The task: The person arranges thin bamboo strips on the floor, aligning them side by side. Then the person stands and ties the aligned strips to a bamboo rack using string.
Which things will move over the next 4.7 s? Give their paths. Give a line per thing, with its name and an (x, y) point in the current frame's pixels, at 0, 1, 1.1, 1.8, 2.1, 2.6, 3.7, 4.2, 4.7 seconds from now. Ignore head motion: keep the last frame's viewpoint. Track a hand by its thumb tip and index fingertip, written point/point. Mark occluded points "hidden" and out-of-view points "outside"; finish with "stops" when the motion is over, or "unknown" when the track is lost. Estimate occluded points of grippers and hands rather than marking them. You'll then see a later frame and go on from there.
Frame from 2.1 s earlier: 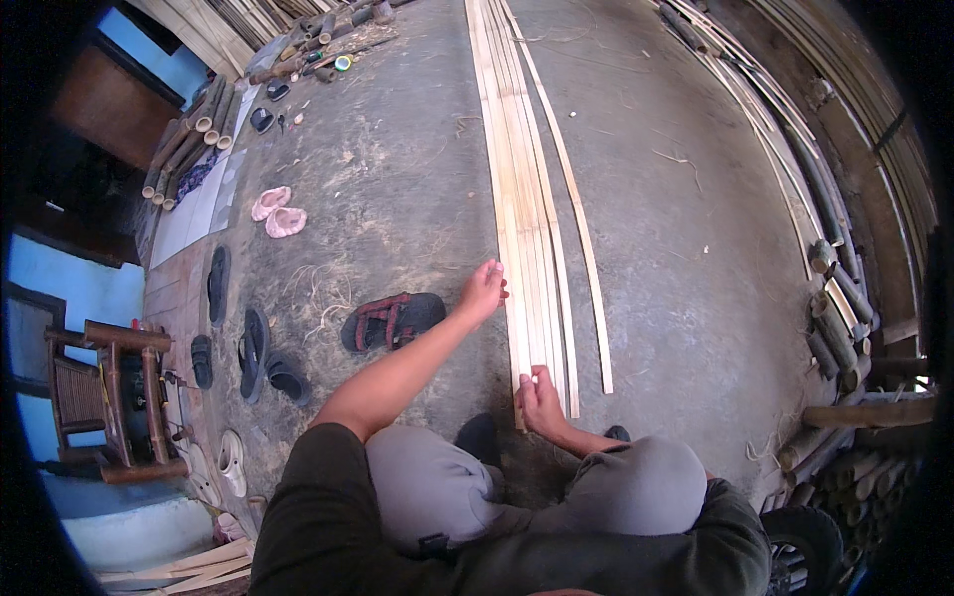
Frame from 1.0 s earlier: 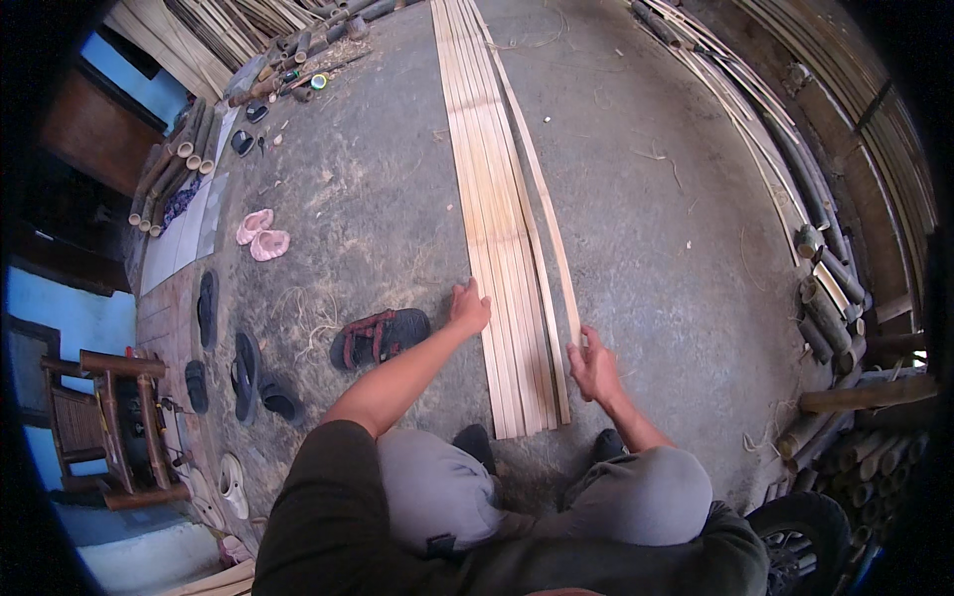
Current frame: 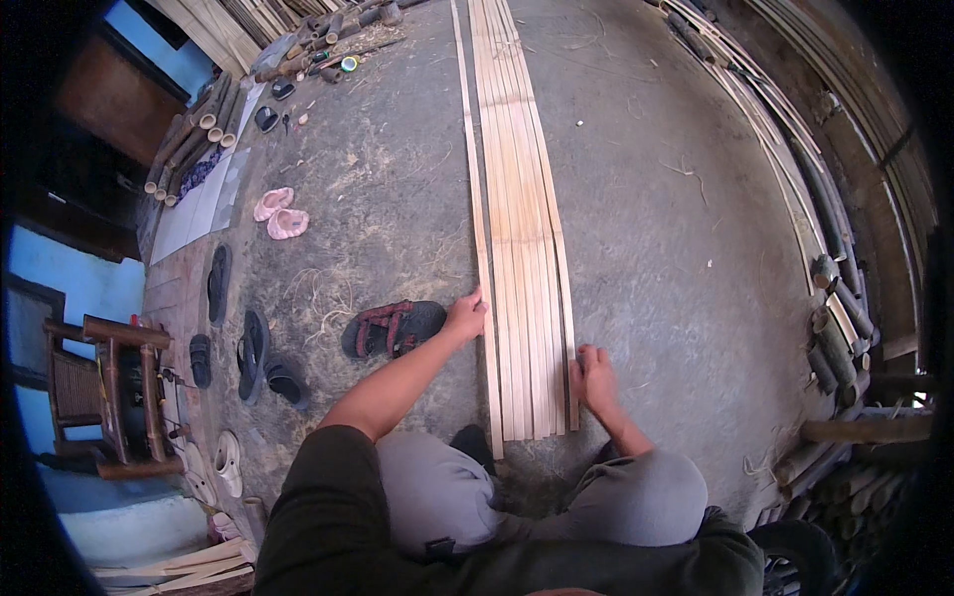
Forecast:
thin bamboo strip: (555, 209) (534, 213) (527, 220) (456, 184) (466, 206) (474, 211) hidden hidden hidden
thin bamboo strip: hidden hidden hidden hidden hidden (544, 206) (543, 223) stops
left hand: (486, 304)/(481, 287) (490, 278)/(483, 272) (503, 272)/(495, 268) (475, 287)/(474, 276) (473, 296)/(472, 282) (478, 274)/(476, 262) (500, 315)/(497, 290) (491, 316)/(489, 291) (488, 317)/(483, 291)
right hand: (575, 364)/(584, 351) (544, 379)/(549, 365) (537, 381)/(541, 370) (526, 375)/(527, 369) (578, 358)/(585, 351) (564, 367)/(575, 357) (560, 363)/(567, 335) stops

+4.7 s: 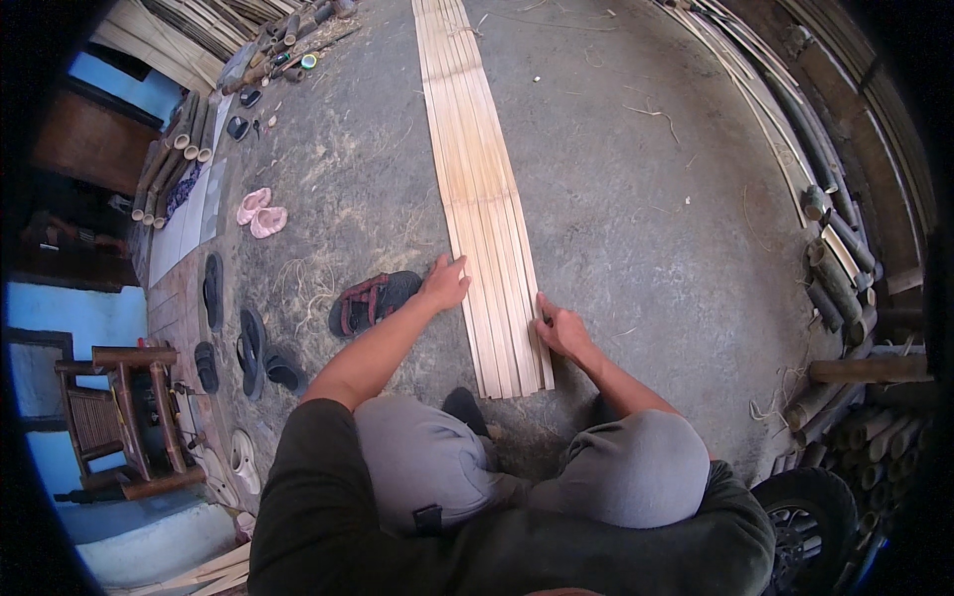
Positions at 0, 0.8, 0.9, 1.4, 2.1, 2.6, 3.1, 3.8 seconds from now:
thin bamboo strip: (514, 186) (514, 198) (515, 197) (585, 156) (598, 162) (583, 148) (576, 136) (576, 136)
right hand: (538, 323)/(543, 293) (536, 322)/(541, 292) (536, 320)/(541, 291) (591, 279)/(587, 281) (595, 317)/(593, 325) (574, 314)/(587, 306) (530, 341)/(544, 328) (564, 307)/(573, 294)

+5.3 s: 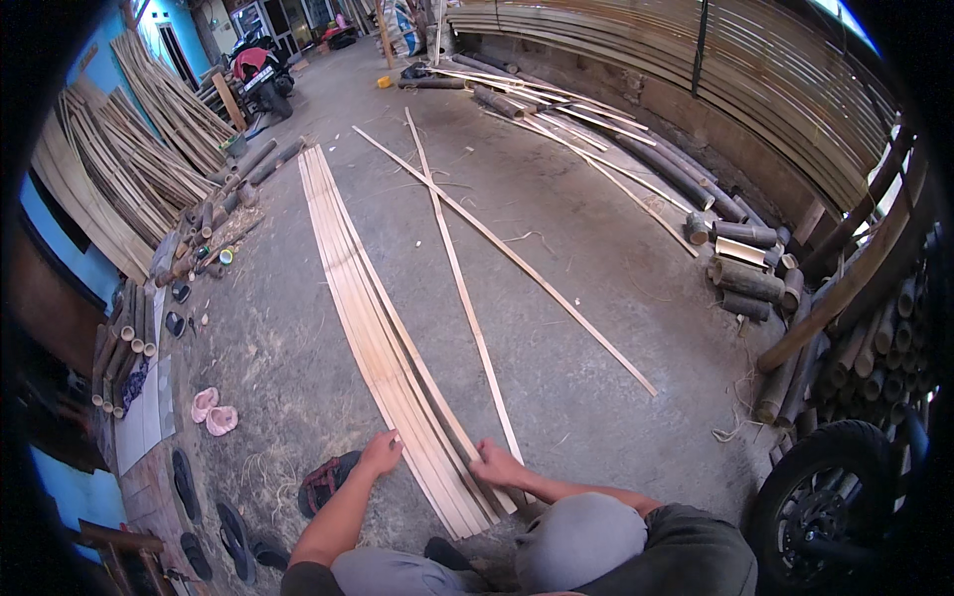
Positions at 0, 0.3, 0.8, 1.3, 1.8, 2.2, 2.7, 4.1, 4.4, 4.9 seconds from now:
thin bamboo strip: (392, 313) (437, 284) (463, 289) stops
thin bamboo strip: hidden hidden (388, 336) (388, 336) (444, 294) (492, 265) (502, 277) stops
thin bamboo strip: hidden hidden hidden hidden hidden hidden (390, 345) (437, 295) (443, 297) (439, 310)
thin bamboo strip: hidden hidden hidden hidden hidden hidden hidden (379, 346) (379, 345) (437, 293)
left hand: (401, 443)/(395, 431) (402, 444)/(398, 432) (400, 445)/(395, 434) (403, 445)/(399, 433) (403, 447)/(398, 435) (404, 446)/(399, 435) (410, 444)/(404, 432) (441, 456)/(413, 428) (443, 455)/(414, 429) (446, 427)/(421, 405)
right hand: (472, 460)/(478, 446) (495, 423)/(497, 405) (504, 415)/(508, 401) (474, 472)/(480, 453) (516, 409)/(521, 388) (608, 359)/(609, 346) (460, 490)/(466, 472) (499, 427)/(502, 416) (495, 435)/(504, 415) (516, 402)/(519, 392)

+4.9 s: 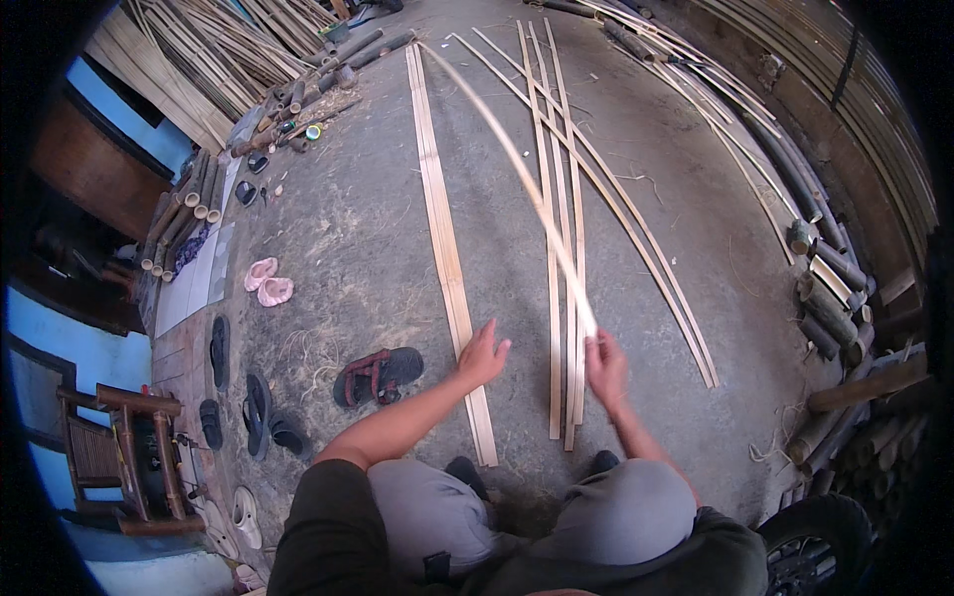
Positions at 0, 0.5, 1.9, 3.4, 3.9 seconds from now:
thin bamboo strip: hidden (431, 242) (431, 242) (529, 216) (567, 233)
thin bamboo strip: (540, 206) (618, 207) (606, 211) hidden hidden
thin bamboo strip: (450, 246) (452, 243) (570, 220) hidden hidden
left hand: (509, 346)/(489, 316) (484, 372)/(462, 336) (476, 368)/(454, 344) (535, 267)/(533, 251) (569, 296)/(566, 280)
right hand: (588, 342)/(593, 332) (681, 334)/(692, 320) (558, 370)/(575, 345) (658, 345)/(674, 324) (683, 352)/(708, 333)

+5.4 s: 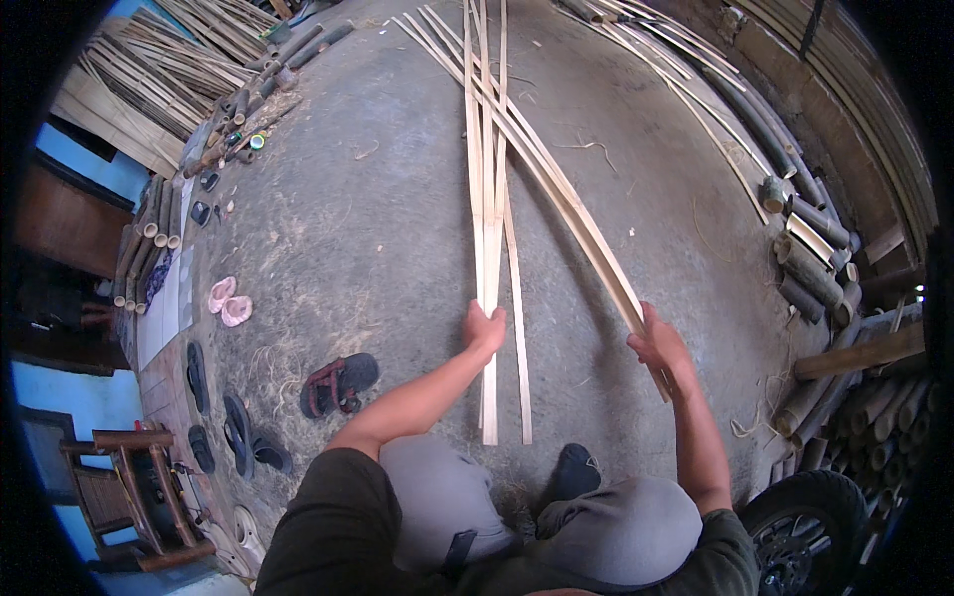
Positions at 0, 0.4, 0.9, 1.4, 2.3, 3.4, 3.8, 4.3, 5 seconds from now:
bundle of bamboo strips: (489, 216) (487, 222) (512, 226) (509, 233) (424, 228) (472, 220) (480, 230) (488, 211) (488, 211)
bundle of bamboo strips: (563, 191) (566, 183) (601, 181) (593, 191) (515, 181) (525, 188) (521, 211) (537, 199) (537, 199)
left hand: (498, 309)/(482, 307) (495, 313)/(479, 309) (526, 321)/(500, 313) (517, 317)/(498, 316) (409, 323)/(401, 323) (482, 319)/(462, 300) (497, 336)/(477, 319) (492, 327)/(462, 306) (416, 456)/(421, 417)
right hand: (634, 338)/(644, 305) (632, 322)/(651, 301) (679, 325)/(691, 304) (673, 332)/(685, 309) (614, 344)/(623, 313) (599, 345)/(613, 316) (597, 362)/(609, 335) (602, 363)/(616, 335) (469, 245)/(485, 234)

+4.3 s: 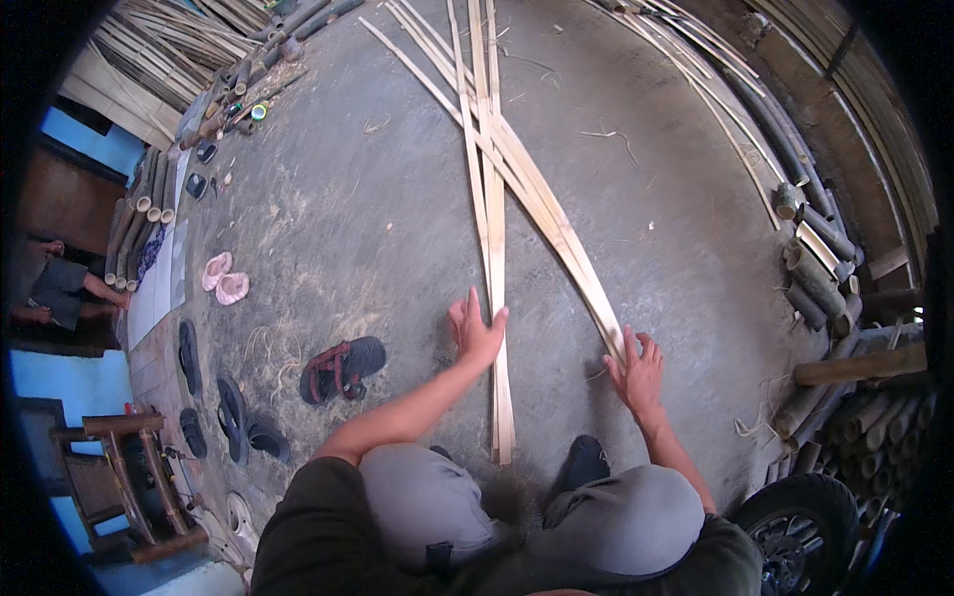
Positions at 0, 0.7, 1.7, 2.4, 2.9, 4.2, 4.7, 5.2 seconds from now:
long pale bamboo strip: hidden (498, 220) outside hidden hidden hidden hidden hidden
left hand: (504, 314)/(472, 291) (444, 461)/(447, 417) outside/(463, 588) (263, 532)/(272, 541) outside unknown
right hand: (614, 356)/(630, 328) (480, 228)/(496, 216) (455, 16)/(476, 35) unknown

